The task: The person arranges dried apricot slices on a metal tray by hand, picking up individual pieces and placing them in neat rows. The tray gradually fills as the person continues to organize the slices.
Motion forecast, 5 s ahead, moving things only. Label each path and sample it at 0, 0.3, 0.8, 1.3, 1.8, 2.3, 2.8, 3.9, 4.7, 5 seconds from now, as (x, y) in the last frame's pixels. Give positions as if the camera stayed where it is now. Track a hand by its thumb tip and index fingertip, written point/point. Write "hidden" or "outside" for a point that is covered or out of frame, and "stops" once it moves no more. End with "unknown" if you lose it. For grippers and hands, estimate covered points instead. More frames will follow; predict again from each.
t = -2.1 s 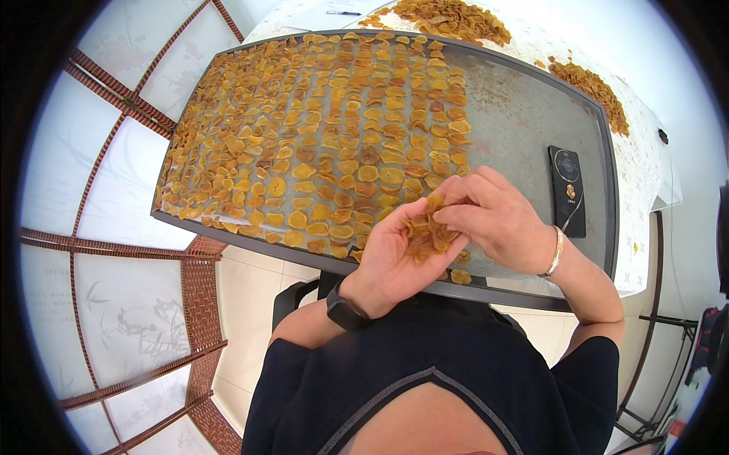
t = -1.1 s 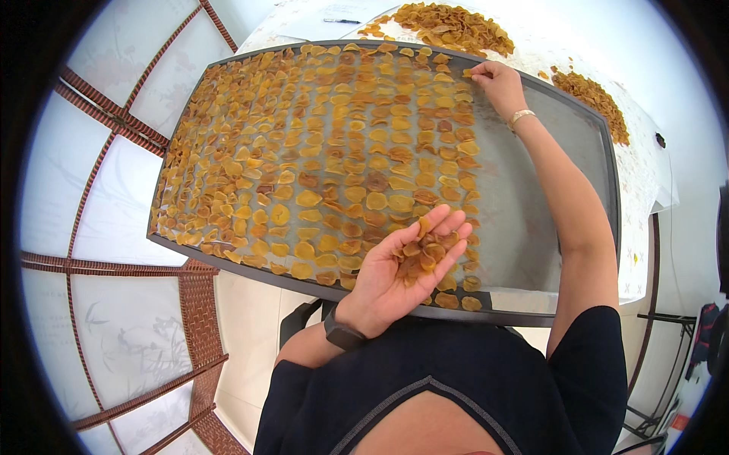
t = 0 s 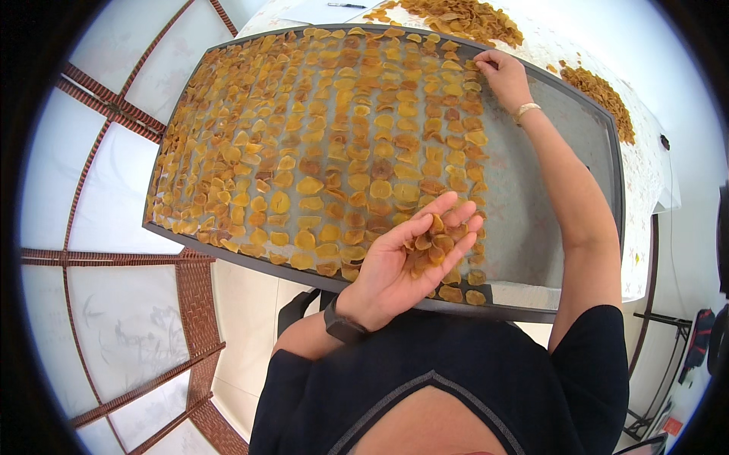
handful of dried apricot slices: (432, 245) (429, 245) (429, 254) (434, 254) (440, 254) (427, 251) (405, 251) (411, 262) (464, 263) (466, 260)
dried apricot slice: hidden hidden hidden hidden (463, 231) (492, 122) (473, 54) (472, 62) stops
left hand: (427, 214)/(455, 194) (418, 211)/(451, 183) (428, 219)/(465, 189) (435, 228)/(469, 196) (425, 226)/(455, 192) (414, 225)/(443, 201) (401, 220)/(422, 210) (409, 231)/(429, 221) (454, 227)/(480, 210) (453, 224)/(485, 188)
right hand: (478, 62)/(478, 59) (487, 89)/(479, 83) (454, 287)/(444, 277) (436, 286)/(432, 279) (484, 236)/(483, 231) (505, 126)/(504, 123) (481, 55)/(483, 56) (468, 124)/(450, 113) (573, 445)/(567, 454) (540, 279)/(538, 268)

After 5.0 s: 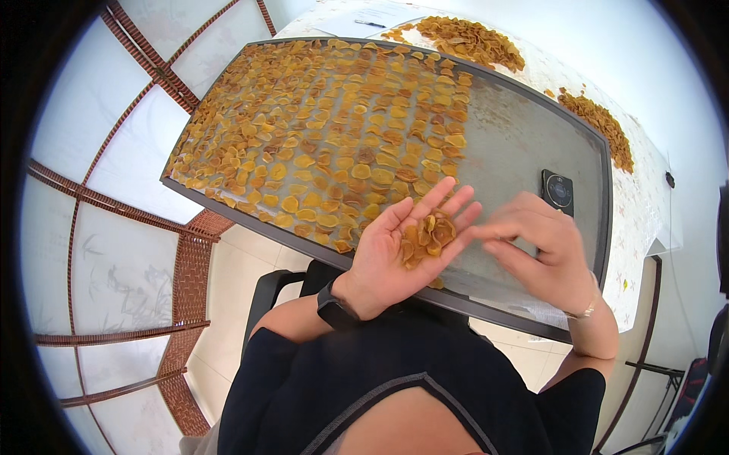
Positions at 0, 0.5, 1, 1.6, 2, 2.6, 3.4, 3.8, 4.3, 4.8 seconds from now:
handful of dried apricot slices: (426, 238) (427, 249) (421, 238) (395, 233) (391, 226) (391, 225) (411, 233) (419, 242) (400, 234) (403, 238)
dried apricot slice: hidden hidden (423, 168) (477, 66) (469, 68) (469, 70) (469, 70) (469, 70) hidden hidden
curved dried apricot slice: hidden hidden hidden hidden hidden hidden hidden (438, 234) (462, 280) (458, 284)
left hand: (414, 199)/(452, 176) (416, 205)/(451, 204) (417, 202)/(453, 194) (391, 198)/(430, 195) (387, 195)/(425, 192) (386, 192)/(428, 188) (398, 200)/(434, 174) (409, 208)/(444, 183) (389, 199)/(423, 181) (398, 205)/(429, 185)
right hand: (491, 256)/(484, 238) (451, 241)/(434, 235) (435, 176)/(428, 173) (487, 73)/(486, 73) (480, 74)/(480, 74) (488, 71)/(487, 68) (446, 247)/(445, 228) (449, 239)/(457, 234) (469, 292)/(479, 290) (470, 295)/(474, 285)

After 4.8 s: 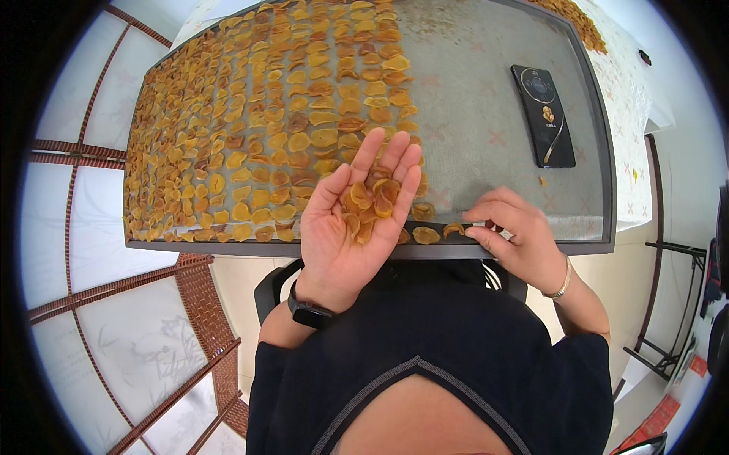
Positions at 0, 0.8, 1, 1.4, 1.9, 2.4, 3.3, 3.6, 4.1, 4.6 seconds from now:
handful of dried apricot slices: (369, 202) (384, 200) (395, 203) (400, 212) (376, 206) (381, 206) (390, 205) (400, 204) (398, 206) (376, 201)
dried apricot slice: hidden hidden hidden (416, 201) (452, 214) (448, 219) stops
dried apricot slice: hidden hidden hidden hidden hidden hidden hidden hidden (426, 207) (450, 199)
left hand: (347, 167)/(375, 128) (360, 164)/(398, 128) (370, 163)/(411, 128) (380, 167)/(432, 139) (350, 167)/(389, 131) unknown
right hand: (472, 234)/(473, 222) (469, 245)/(465, 222) (468, 228)/(458, 208) (445, 216)/(423, 208) (473, 216)/(474, 211) (468, 227)/(470, 223) (465, 229)/(460, 218) (436, 232)/(433, 220) (448, 212)/(447, 206) (461, 194)/(464, 194)

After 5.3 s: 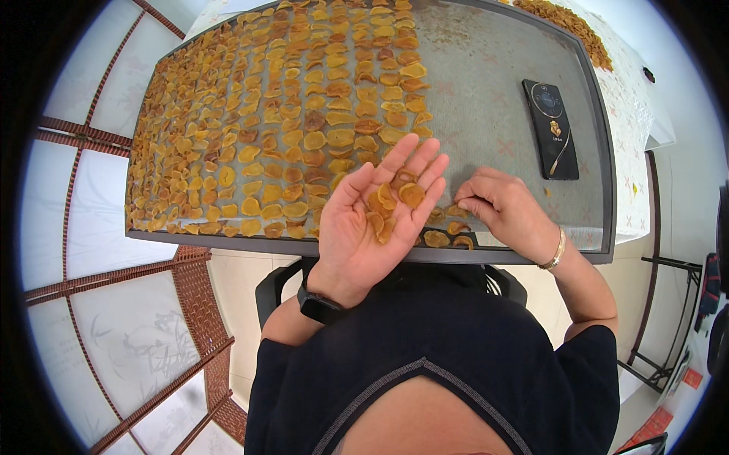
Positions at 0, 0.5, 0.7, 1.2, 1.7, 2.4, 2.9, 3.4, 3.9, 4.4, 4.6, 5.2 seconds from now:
handful of dried apricot slices: (392, 204) (403, 206) (403, 210) (381, 205) (382, 206) (383, 207) (402, 211) (398, 219) (400, 219) (400, 215) (389, 213) (380, 207)
dried apricot slice: hidden (424, 198) (426, 202) (468, 178) (453, 194) (453, 192) hidden hidden hidden hidden (454, 193) (454, 193)
dried apricot slice: hidden hidden hidden hidden hidden hidden hidden (397, 210) (396, 201) (416, 187) (444, 159) (451, 171)
left hand: (371, 165)/(412, 134) (385, 167)/(428, 135) (388, 169)/(432, 138) (365, 164)/(410, 134) unknown
right hand: (465, 202)/(466, 198) (471, 198)/(463, 188) (450, 205)/(437, 193) (477, 178)/(478, 173) (461, 189)/(463, 186) (463, 188)/(467, 183) (449, 221)/(438, 206) (418, 224)/(405, 204) (416, 217)/(398, 186) (438, 196)/(413, 178) (458, 176)/(439, 150) (470, 181)/(449, 157)

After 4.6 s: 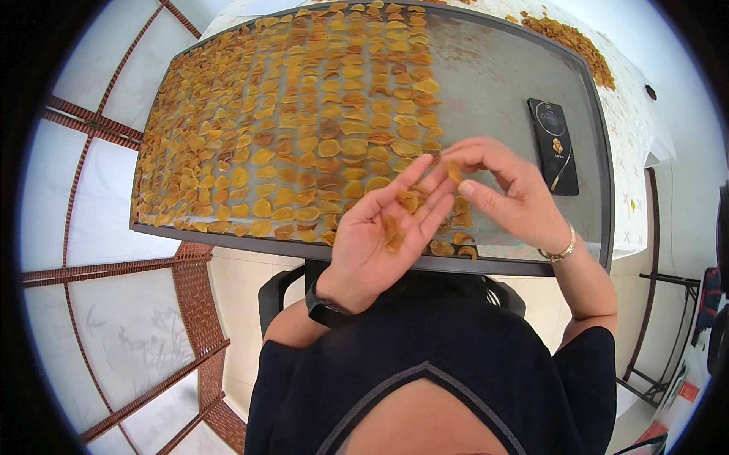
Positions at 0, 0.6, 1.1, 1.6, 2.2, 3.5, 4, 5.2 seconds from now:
handful of dried apricot slices: (399, 221) (390, 215) (395, 216) (409, 218) (409, 229) (387, 221) (408, 216) (417, 211)
dried apricot slice: hidden hidden hidden (420, 196) (435, 188) (452, 165) stops
left hand: (394, 181)/(429, 159) (379, 180)/(411, 160) (380, 179)/(417, 156) (383, 174)/(428, 145) (386, 177)/(432, 155) (381, 185)/(405, 170) (404, 179)/(430, 169) (403, 167)/(451, 151)
right hand: (466, 189)/(449, 163) (476, 194)/(457, 171) (473, 193)/(458, 171) (467, 205)/(455, 189) (459, 184)/(458, 176) (465, 161)/(468, 159) (412, 326)/(367, 298) (437, 229)/(419, 216)

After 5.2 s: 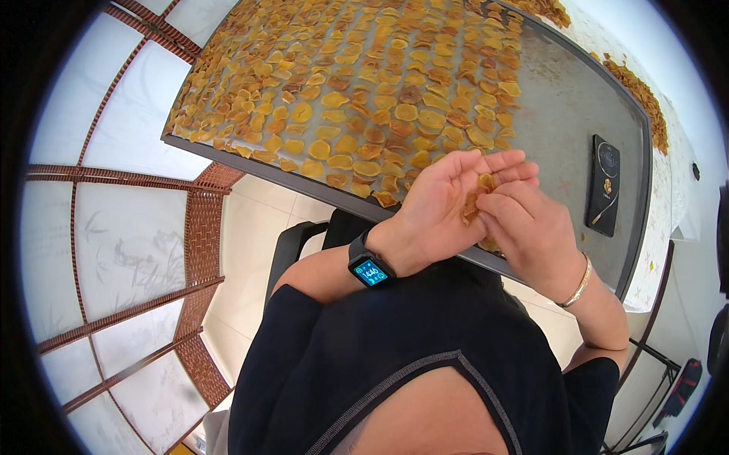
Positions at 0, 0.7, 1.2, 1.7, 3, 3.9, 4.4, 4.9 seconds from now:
handful of dried apricot slices: (476, 199) (448, 193) (439, 159) (429, 158) hidden hidden hidden hidden
dried apricot slice: (480, 200) (539, 146) (520, 152) stops
left hand: (476, 154)/(524, 155) (457, 155)/(486, 151) (420, 134)/(456, 135) (421, 136)/(452, 141) (513, 13)/outside outside outside outside
right hand: (491, 222)/(482, 204) (535, 161)/(538, 151) (522, 163)/(523, 153) (527, 166)/(522, 154) (533, 166)/(531, 154) (532, 164)/(529, 153) (530, 163)/(527, 152) (528, 155)/(523, 148)

